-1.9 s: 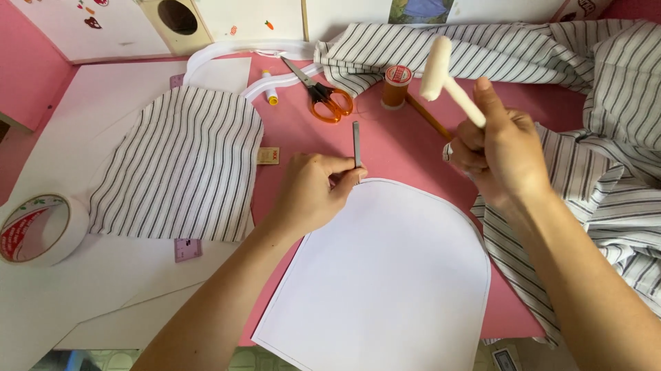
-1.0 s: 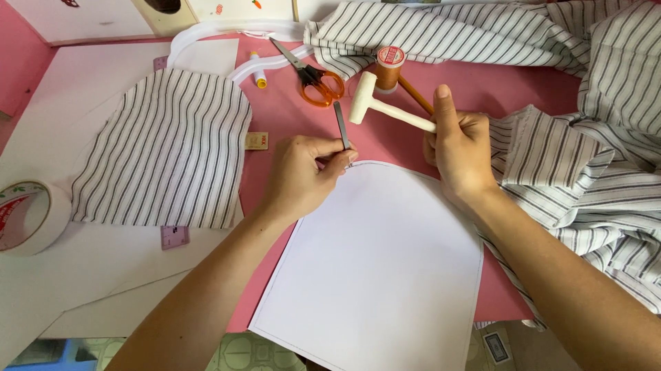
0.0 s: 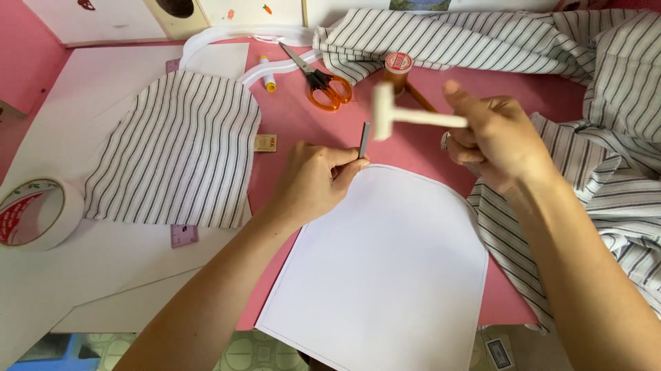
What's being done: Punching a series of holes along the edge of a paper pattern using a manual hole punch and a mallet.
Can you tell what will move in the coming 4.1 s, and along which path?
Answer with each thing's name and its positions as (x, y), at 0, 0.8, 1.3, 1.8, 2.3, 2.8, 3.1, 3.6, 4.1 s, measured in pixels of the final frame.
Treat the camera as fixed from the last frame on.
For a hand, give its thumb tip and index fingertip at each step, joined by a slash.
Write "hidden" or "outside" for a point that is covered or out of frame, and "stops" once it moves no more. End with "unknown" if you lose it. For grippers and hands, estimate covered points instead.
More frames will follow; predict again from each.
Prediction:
small cream wooden mallet: (409, 115) (404, 111) (403, 110) (434, 88) (485, 79) (394, 120) (395, 119) (394, 118) (466, 67)
slim metal hole punch: (364, 144) (352, 132) (353, 133) (365, 141) (369, 144) (344, 126) (352, 130) (353, 132) (362, 136)
left hand: (365, 160)/(361, 166) (356, 156)/(362, 149) (356, 157)/(362, 149) (368, 157)/(360, 166) (368, 160)/(366, 164) (353, 151)/(360, 152) (361, 150)/(357, 167) (363, 153)/(355, 169) (368, 154)/(348, 173)
right hand: (446, 84)/(484, 132) (451, 92)/(445, 143) (451, 91)/(445, 143) (458, 85)/(459, 101) (475, 97)/(503, 121) (443, 100)/(443, 150) (447, 98)/(459, 150) (446, 98)/(460, 150) (484, 65)/(488, 125)

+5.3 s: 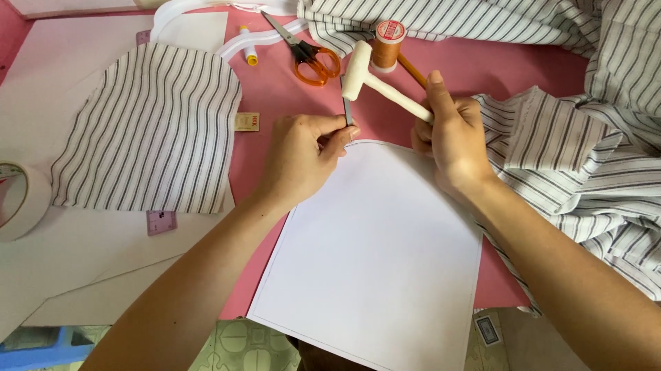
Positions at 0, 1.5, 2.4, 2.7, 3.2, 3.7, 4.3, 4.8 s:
small cream wooden mallet: (384, 90) (439, 50) (377, 89) (381, 86) (380, 85) (477, 34) (412, 77) (404, 80)
left hand: (348, 131)/(354, 132) (357, 131)/(352, 144) (343, 135)/(347, 129) (344, 136)/(350, 131) (342, 138)/(351, 134) (352, 135)/(349, 145) (352, 137)/(343, 153) (342, 138)/(350, 137)
right hand: (435, 71)/(427, 130) (465, 33)/(487, 87) (430, 76)/(424, 131) (432, 74)/(425, 133) (431, 75)/(427, 134) (477, 73)/(493, 110) (450, 57)/(481, 116) (450, 66)/(451, 127)

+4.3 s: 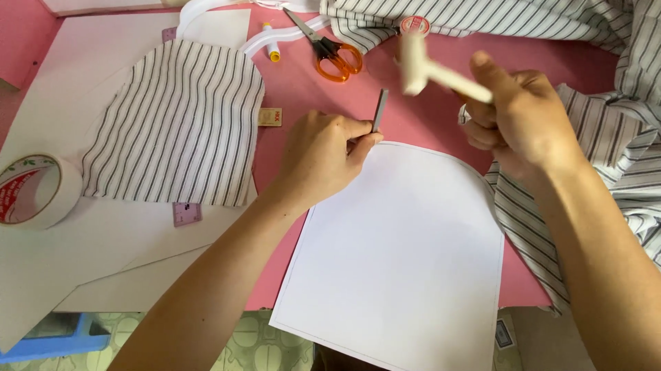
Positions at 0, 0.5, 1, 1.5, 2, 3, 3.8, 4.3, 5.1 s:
small cream wooden mallet: (439, 74) (430, 77) (427, 79) (427, 79) (425, 77) (422, 79) (423, 78) (577, 24) (421, 81)
slim metal hole punch: (378, 114) (363, 108) (366, 110) (364, 111) (365, 109) (366, 109) (365, 108) (379, 116) (379, 118)
left hand: (375, 133)/(366, 150) (365, 135)/(373, 134) (366, 135)/(374, 132) (368, 136)/(376, 130) (369, 136)/(377, 132) (368, 136)/(377, 129) (368, 136)/(377, 129) (381, 133)/(374, 147) (379, 135)/(375, 147)
right hand: (479, 54)/(510, 114) (478, 64)/(477, 125) (476, 65)/(473, 126) (475, 65)/(473, 123) (474, 66)/(473, 124) (474, 67)/(465, 120) (473, 67)/(468, 119) (558, 12)/(553, 81) (483, 50)/(482, 118)

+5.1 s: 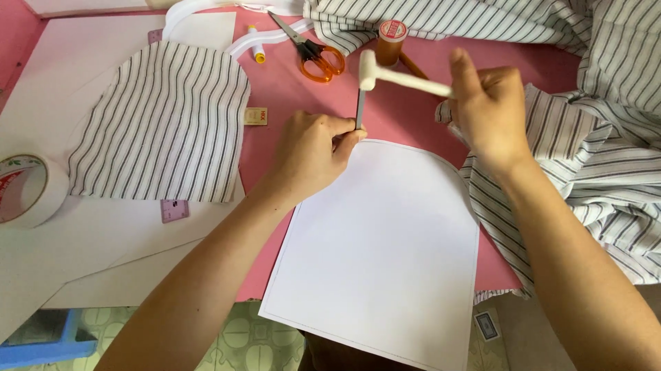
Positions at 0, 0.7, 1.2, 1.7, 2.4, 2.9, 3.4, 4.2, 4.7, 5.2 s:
small cream wooden mallet: (398, 78) (407, 68) (406, 69) (405, 70) (426, 72) (378, 91) (384, 80) (384, 81) (458, 61) (435, 56)
slim metal hole punch: (359, 113) (352, 102) (354, 105) (358, 108) (368, 114) (353, 112) (354, 104) (362, 108) (365, 111) (366, 110)
left hand: (360, 130)/(356, 142) (359, 125)/(335, 147) (359, 125)/(331, 146) (363, 128)/(355, 140) (365, 131)/(350, 146) (353, 128)/(356, 138) (356, 131)/(361, 132) (357, 131)/(362, 138) (365, 129)/(355, 143) (365, 127)/(364, 137)
right hand: (453, 50)/(454, 113) (457, 65)/(464, 118) (453, 65)/(460, 118) (450, 65)/(458, 118) (463, 46)/(452, 91) (430, 69)/(428, 129) (436, 67)/(433, 127) (434, 70)/(434, 126) (478, 37)/(500, 96) (468, 47)/(482, 101)

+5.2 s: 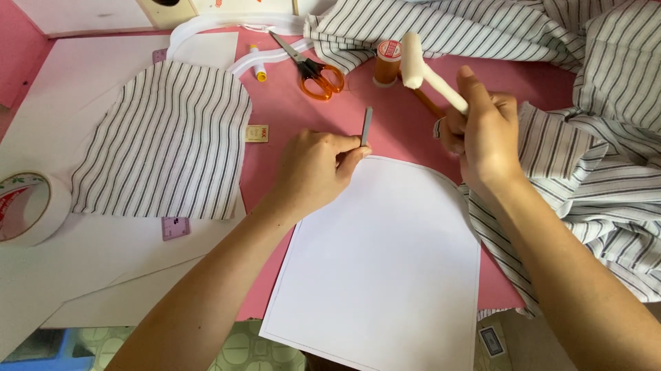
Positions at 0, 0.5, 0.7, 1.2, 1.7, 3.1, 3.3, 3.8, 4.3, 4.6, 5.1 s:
small cream wooden mallet: (432, 78) (408, 88) (404, 95) (384, 114) (386, 109) (431, 88) (453, 83) (401, 101) (395, 104) stops
slim metal hole punch: (366, 130) (361, 133) (357, 133) (351, 131) (353, 133) (364, 138) (360, 134) (354, 131) (356, 133) (355, 133) (360, 136)
left hand: (365, 147)/(363, 156) (356, 152)/(349, 169) (350, 155)/(345, 171) (346, 154)/(353, 160) (348, 155)/(358, 156) (359, 154)/(340, 172) (355, 154)/(346, 172) (353, 155)/(358, 160) (353, 156)/(363, 152) stops
right hand: (464, 70)/(479, 122) (442, 87)/(447, 139) (438, 89)/(441, 140) (430, 98)/(429, 146) (431, 95)/(430, 144) (461, 63)/(490, 114) (459, 79)/(468, 135) (432, 91)/(444, 145) (428, 94)/(440, 146) stops

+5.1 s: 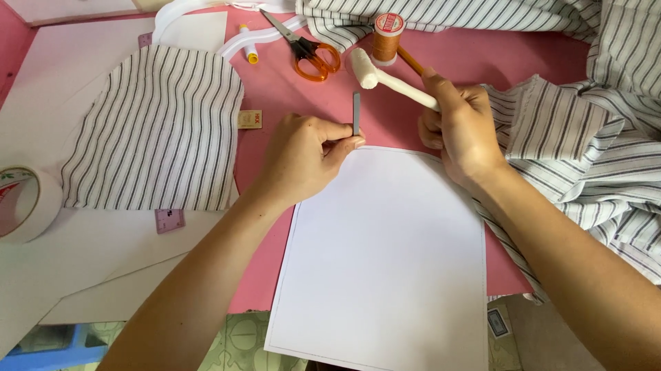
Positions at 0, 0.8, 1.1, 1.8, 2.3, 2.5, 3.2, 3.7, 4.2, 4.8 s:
small cream wooden mallet: (390, 81) (442, 43) (392, 75) (383, 81) (471, 28) (409, 83) (390, 85) (394, 78) (390, 83) (388, 85)
slim metal hole punch: (356, 117) (360, 118) (342, 104) (351, 110) (361, 119) (367, 120) (347, 107) (352, 110) (352, 111) (356, 115)
left hand: (352, 140)/(362, 139) (361, 136)/(362, 139) (350, 135)/(356, 140) (350, 136)/(358, 141) (363, 137)/(359, 145) (366, 137)/(356, 150) (359, 130)/(347, 152) (363, 133)/(351, 152) (364, 135)/(354, 152) (365, 136)/(360, 149)
right hand: (426, 72)/(442, 124) (462, 55)/(471, 84) (434, 69)/(443, 119) (427, 74)/(436, 124) (486, 28)/(487, 65) (446, 49)/(481, 97) (433, 73)/(458, 115) (439, 73)/(465, 114) (436, 73)/(461, 119) (433, 73)/(458, 119)

